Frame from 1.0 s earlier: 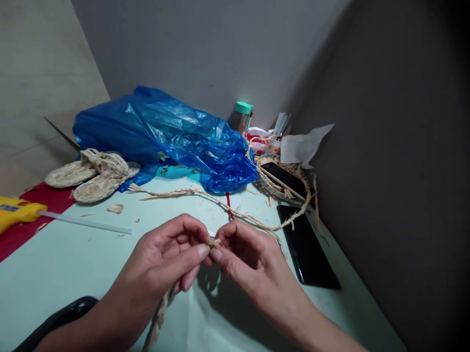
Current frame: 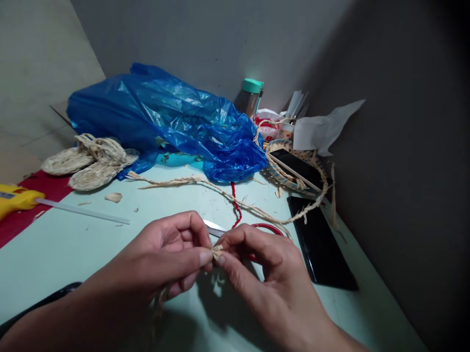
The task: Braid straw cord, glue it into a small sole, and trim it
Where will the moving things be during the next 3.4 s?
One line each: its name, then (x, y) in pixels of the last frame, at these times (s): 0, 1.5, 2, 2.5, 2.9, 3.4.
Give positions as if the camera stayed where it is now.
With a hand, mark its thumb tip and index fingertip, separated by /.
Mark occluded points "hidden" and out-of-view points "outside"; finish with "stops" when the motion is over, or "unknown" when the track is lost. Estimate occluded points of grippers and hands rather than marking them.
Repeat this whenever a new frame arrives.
yellow hot glue gun: (10, 199) (10, 199) (10, 199) outside outside hidden
short braided straw cord: (160, 298) (176, 240) hidden hidden hidden hidden
left hand: (222, 245)/(205, 252) (173, 251)/(171, 242) unknown

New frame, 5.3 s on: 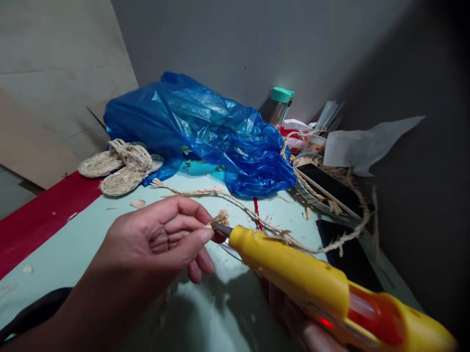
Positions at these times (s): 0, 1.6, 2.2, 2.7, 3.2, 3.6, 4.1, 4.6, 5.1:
yellow hot glue gun: hidden hidden hidden (343, 255) (288, 245) (288, 251) (287, 257) stops
short braided straw cord: (214, 223) (214, 223) (215, 223) (168, 293) (155, 291) (142, 315) (233, 277) (245, 282) (233, 277)
left hand: (219, 234)/(212, 228) (218, 230)/(209, 227) (219, 231)/(209, 229) (217, 233)/(209, 229) (212, 221)/(204, 218) (210, 221)/(199, 224) (242, 274)/(228, 280) (249, 277)/(238, 283) (240, 276)/(239, 279)

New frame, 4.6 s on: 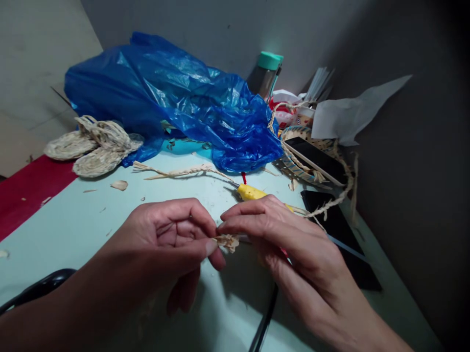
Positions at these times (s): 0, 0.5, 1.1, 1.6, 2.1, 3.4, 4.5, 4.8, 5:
short braided straw cord: (224, 242) (214, 239) (210, 229) (221, 243) (220, 252) (224, 247) (213, 242) (191, 197) (204, 174)
left hand: (228, 238)/(218, 243) (222, 239)/(221, 241) (217, 221)/(208, 231) (231, 244)/(216, 242) (231, 226)/(229, 244) (218, 228)/(196, 256) (212, 213)/(224, 227) unknown
right hand: (262, 242)/(222, 241) (249, 254)/(219, 243) (256, 264)/(221, 234) (227, 244)/(231, 267) (236, 251)/(250, 285) (272, 227)/(276, 265) (227, 262)/(240, 309) (266, 224)/(268, 269) (275, 229)/(267, 267)

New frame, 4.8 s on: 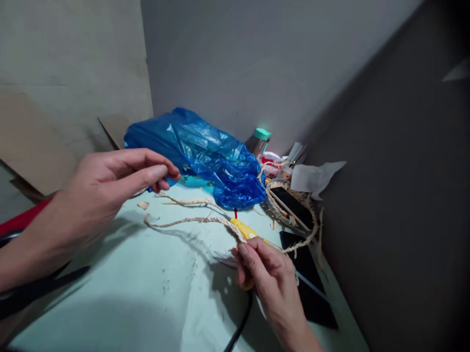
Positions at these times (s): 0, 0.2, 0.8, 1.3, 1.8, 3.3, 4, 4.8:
red-handled scissors: (234, 261) (234, 261) (234, 261) (234, 261) (234, 261) (234, 261) (234, 261) (251, 266)
short braided straw cord: (200, 220) (211, 207) (229, 183) (232, 161) (243, 183) (240, 183) (216, 205) (214, 200)
left hand: (164, 169)/(172, 174) (190, 204)/(192, 228) (244, 190)/(245, 203) (241, 163)/(240, 167) (247, 181)/(253, 184) (247, 188)/(245, 194) (214, 214)/(211, 220) (207, 214)/(211, 210)
right hand: (241, 243)/(241, 277) (245, 245)/(241, 274) (253, 250)/(238, 227) (285, 226)/(272, 251) (251, 230)/(244, 249) (252, 260)/(233, 259) (280, 291)/(282, 317) (275, 288)/(257, 264)

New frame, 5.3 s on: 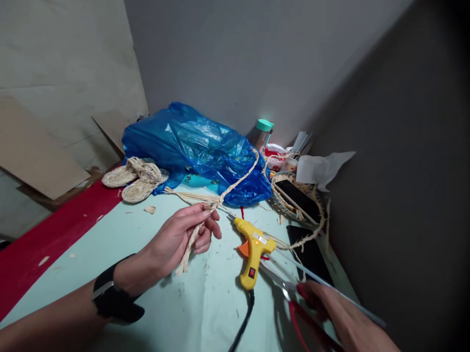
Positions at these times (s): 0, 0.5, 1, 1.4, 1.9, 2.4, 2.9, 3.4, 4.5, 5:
red-handled scissors: (292, 291) (267, 259) (242, 225) (249, 230) (258, 240) (264, 242) (262, 240) (261, 245) (261, 243) (300, 229)
short braided straw cord: (219, 201) (226, 202) (223, 199) (228, 207) (234, 213) (229, 211) (231, 224) (225, 231) (233, 217) (257, 234)
left hand: (212, 213)/(217, 218) (215, 215)/(222, 218) (214, 214)/(223, 227) (222, 224)/(228, 240) (223, 229)/(229, 241) (217, 220)/(219, 230) (220, 231)/(223, 232) (222, 233)/(225, 244) (220, 231)/(227, 229) (226, 244)/(240, 237)

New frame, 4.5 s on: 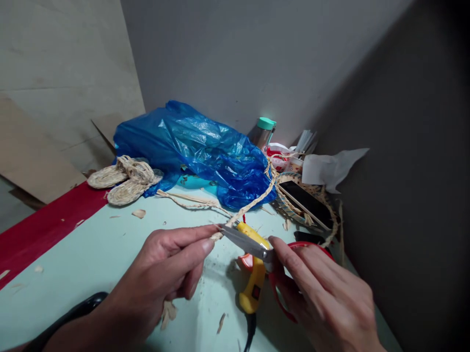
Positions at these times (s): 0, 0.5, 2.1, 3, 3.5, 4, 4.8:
red-handled scissors: (269, 258) (326, 234) (343, 234) (346, 240) (374, 235) (373, 242) (335, 247)
short braided straw cord: (232, 221) (263, 243) (281, 269) (264, 262) (268, 250) (252, 235) (253, 256)
left hand: (216, 239)/(225, 236) (223, 256)/(241, 247) (240, 278)/(249, 290) (235, 273)/(234, 292) (224, 257)/(230, 258) (209, 231)/(216, 231) (206, 257)/(236, 253)
right hand: (283, 263)/(274, 243) (302, 244)/(295, 241) (305, 239)/(310, 222) (301, 241)/(309, 234) (329, 233)/(339, 222) (325, 244)/(344, 230) (293, 258)/(315, 233)

